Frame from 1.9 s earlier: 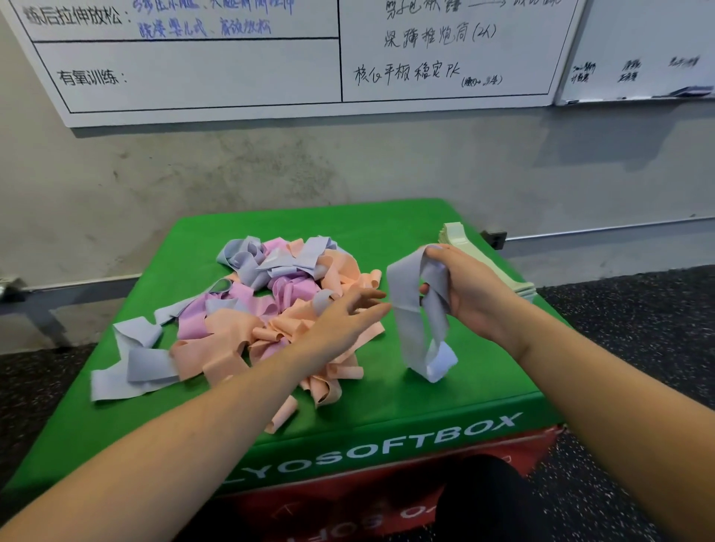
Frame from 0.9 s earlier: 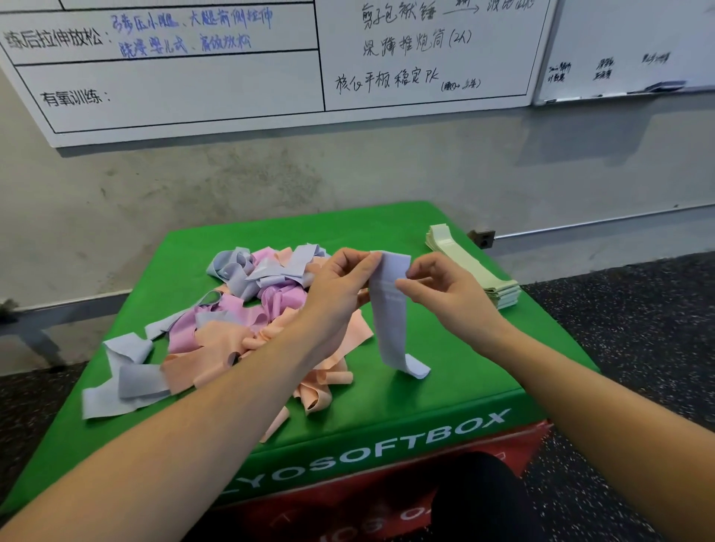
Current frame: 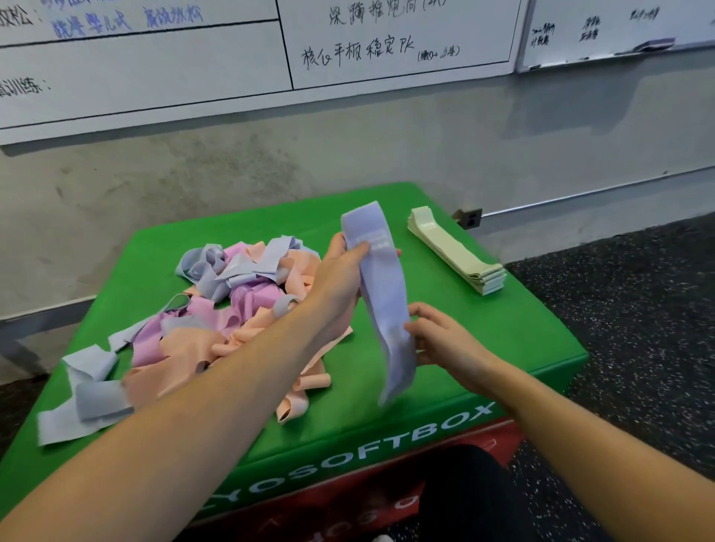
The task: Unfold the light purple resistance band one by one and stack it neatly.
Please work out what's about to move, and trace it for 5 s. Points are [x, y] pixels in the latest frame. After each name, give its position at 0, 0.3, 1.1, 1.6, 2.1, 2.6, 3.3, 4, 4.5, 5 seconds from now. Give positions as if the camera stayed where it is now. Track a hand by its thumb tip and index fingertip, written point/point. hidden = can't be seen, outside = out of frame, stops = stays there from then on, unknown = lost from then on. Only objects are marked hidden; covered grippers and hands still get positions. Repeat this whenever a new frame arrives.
light purple resistance band: [385, 298] [398, 307] [410, 322] [403, 311] stops
light purple resistance band: [285, 304] [285, 304] [285, 304] [291, 309] [296, 315] [320, 336] [349, 345] [367, 319] [371, 330] [356, 349]
left hand: [369, 245]/[373, 236] [379, 253]/[378, 244] [379, 266]/[373, 249] [336, 289]/[338, 279] [296, 350]/[283, 325] [292, 358]/[273, 324] [266, 370]/[290, 349] [279, 350]/[279, 342] [303, 347]/[305, 315] [323, 331]/[327, 324]
right hand: [397, 325]/[396, 328] [411, 332]/[412, 315] [424, 356]/[417, 345] [401, 340]/[392, 325] [287, 318]/[278, 288] [309, 333]/[315, 338] [323, 332]/[333, 301] [357, 302]/[364, 312] [357, 307]/[358, 307] [339, 338]/[348, 340]

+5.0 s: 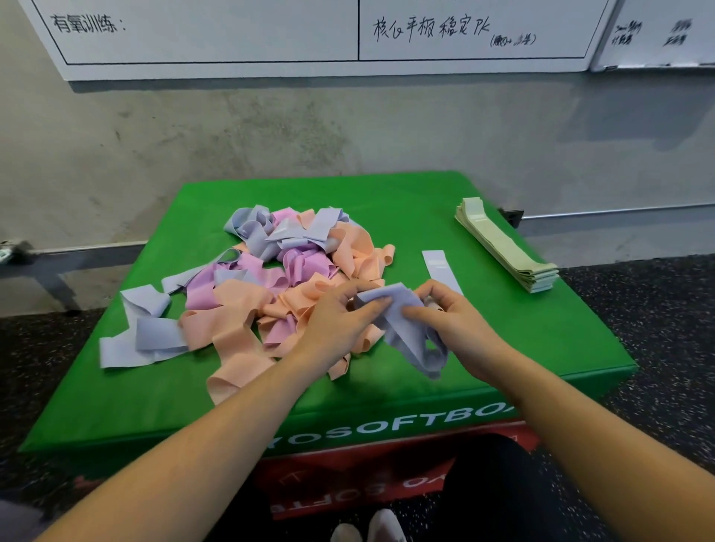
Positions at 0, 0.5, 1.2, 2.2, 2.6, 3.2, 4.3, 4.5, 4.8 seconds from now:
light purple resistance band: [407, 324] [405, 330] [404, 326] [402, 319] [405, 319] [385, 311] [375, 311] [360, 307] [354, 323]
left hand: [386, 299]/[392, 293] [409, 315]/[403, 295] [403, 318]/[399, 303] [416, 288]/[415, 288] [406, 255]/[404, 262] [346, 245]/[349, 252] [353, 254]/[364, 255] [322, 262]/[326, 265] [325, 274]/[315, 274]
right hand: [402, 309]/[410, 312] [415, 296]/[419, 295] [415, 290]/[402, 290] [433, 259]/[424, 248] [417, 300]/[420, 277] [418, 341]/[419, 321] [388, 357]/[392, 330] [413, 347]/[423, 328] [417, 376]/[397, 369]

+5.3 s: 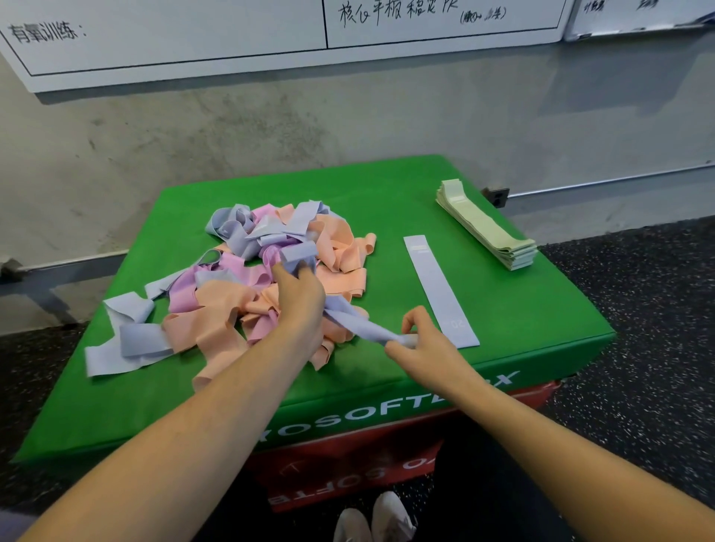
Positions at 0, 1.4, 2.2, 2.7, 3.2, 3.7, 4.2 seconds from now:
light purple resistance band: [344, 313] [373, 322] [412, 287] [459, 256] [465, 266] [467, 270] [471, 269]
left hand: [301, 268]/[289, 258] [375, 310]/[366, 302] [352, 244]/[347, 238] [397, 215]/[388, 212] [413, 234]/[408, 230] [413, 239]/[413, 234] [415, 237]/[413, 226]
right hand: [385, 346]/[402, 336] [413, 319]/[403, 317] [451, 330]/[455, 308] [470, 335]/[463, 317] [462, 345]/[456, 339] [462, 347]/[457, 341] [469, 331]/[464, 329]

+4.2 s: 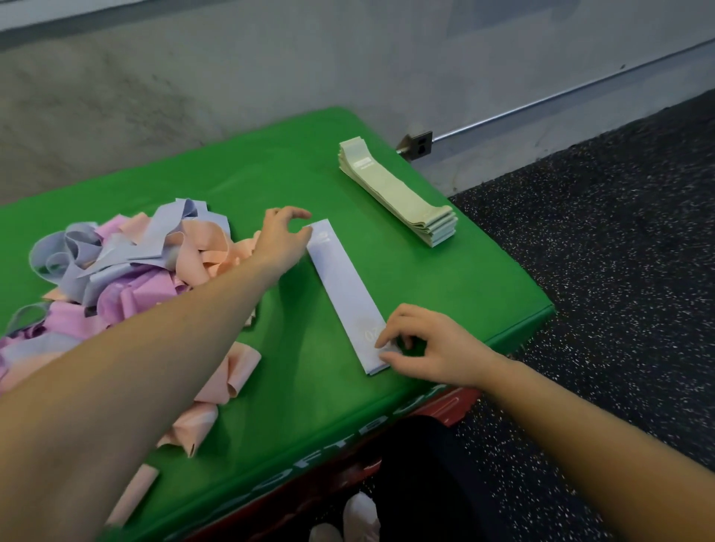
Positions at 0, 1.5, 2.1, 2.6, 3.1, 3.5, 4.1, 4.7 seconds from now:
light purple resistance band: [349, 296] [192, 334] stops
light purple resistance band: [39, 346] [39, 346] [24, 369] [84, 361] [105, 381] [91, 331] [80, 371] [150, 319]
left hand: [310, 227]/[306, 212] [27, 430]/[28, 396] [38, 431]/[13, 398] [31, 447]/[53, 396] [45, 443]/[67, 445] [68, 449]/[34, 431] [92, 422]/[10, 365] [63, 404]/[91, 371]
right hand: [382, 353]/[377, 347] [27, 355]/[27, 342] [29, 380]/[37, 381] [102, 348]/[87, 335] [106, 380]/[135, 366] [68, 330]/[94, 324] [37, 364]/[42, 379] [125, 315]/[126, 326]

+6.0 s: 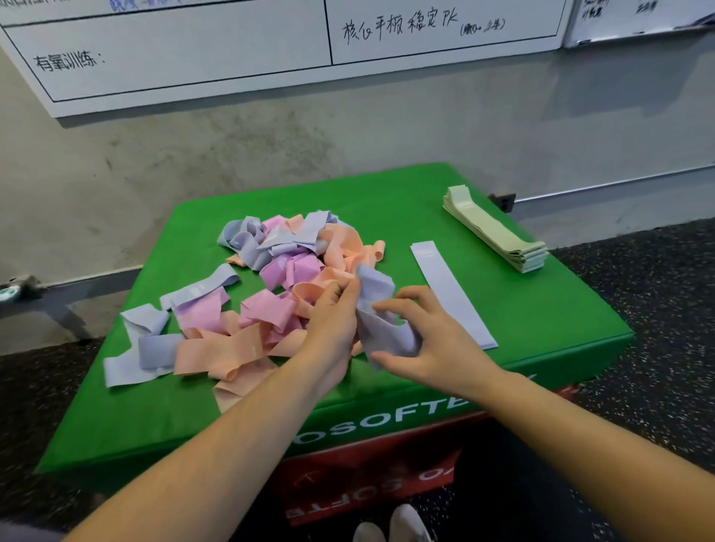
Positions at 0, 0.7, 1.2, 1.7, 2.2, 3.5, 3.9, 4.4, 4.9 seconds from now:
light purple resistance band: [381, 316] [385, 321] [385, 339] [404, 333] [428, 297] [446, 291] [451, 290] [449, 296] [448, 298]
left hand: [357, 277]/[371, 285] [363, 270]/[371, 285] [370, 275]/[375, 269] [405, 279]/[410, 261] [412, 240]/[424, 235] [416, 248]/[409, 229] [425, 246]/[415, 227] [416, 248]/[412, 234] [418, 247]/[413, 237]
right hand: [374, 354]/[373, 306] [398, 285]/[395, 281] [403, 267]/[399, 262] [416, 253]/[415, 254] [460, 269]/[429, 287] [475, 338]/[467, 334] [486, 331]/[481, 331] [485, 345]/[477, 342] [487, 346]/[477, 342]

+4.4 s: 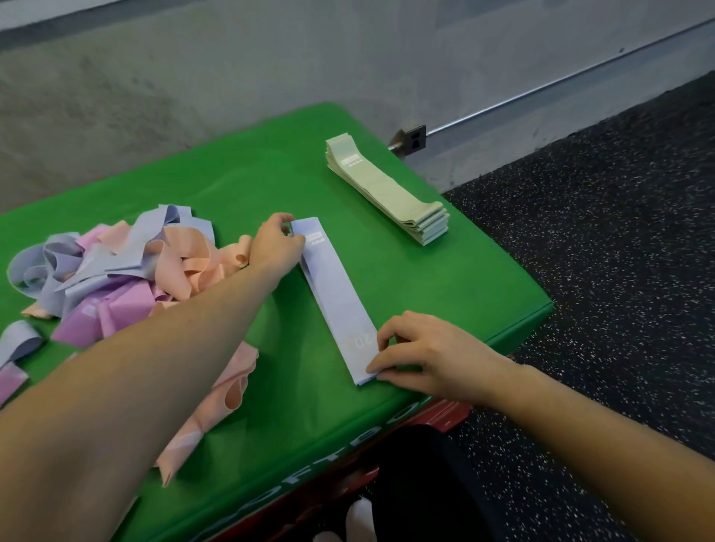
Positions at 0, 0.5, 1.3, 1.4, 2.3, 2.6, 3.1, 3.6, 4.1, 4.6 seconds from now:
light purple resistance band: outside outside outside outside outside outside outside [31, 434] [53, 419] [108, 395]
left hand: [292, 237]/[287, 216] [297, 232]/[290, 218] [276, 239]/[274, 223] [259, 252]/[261, 238] outside outside outside outside [21, 475]/[18, 413] [60, 409]/[66, 403]
right hand: [379, 371]/[371, 366] [381, 371]/[370, 365] [359, 362]/[349, 342] [344, 365]/[334, 348] [10, 462]/outside outside outside [51, 394]/[42, 373] [45, 362]/[48, 364] [126, 339]/[104, 353]

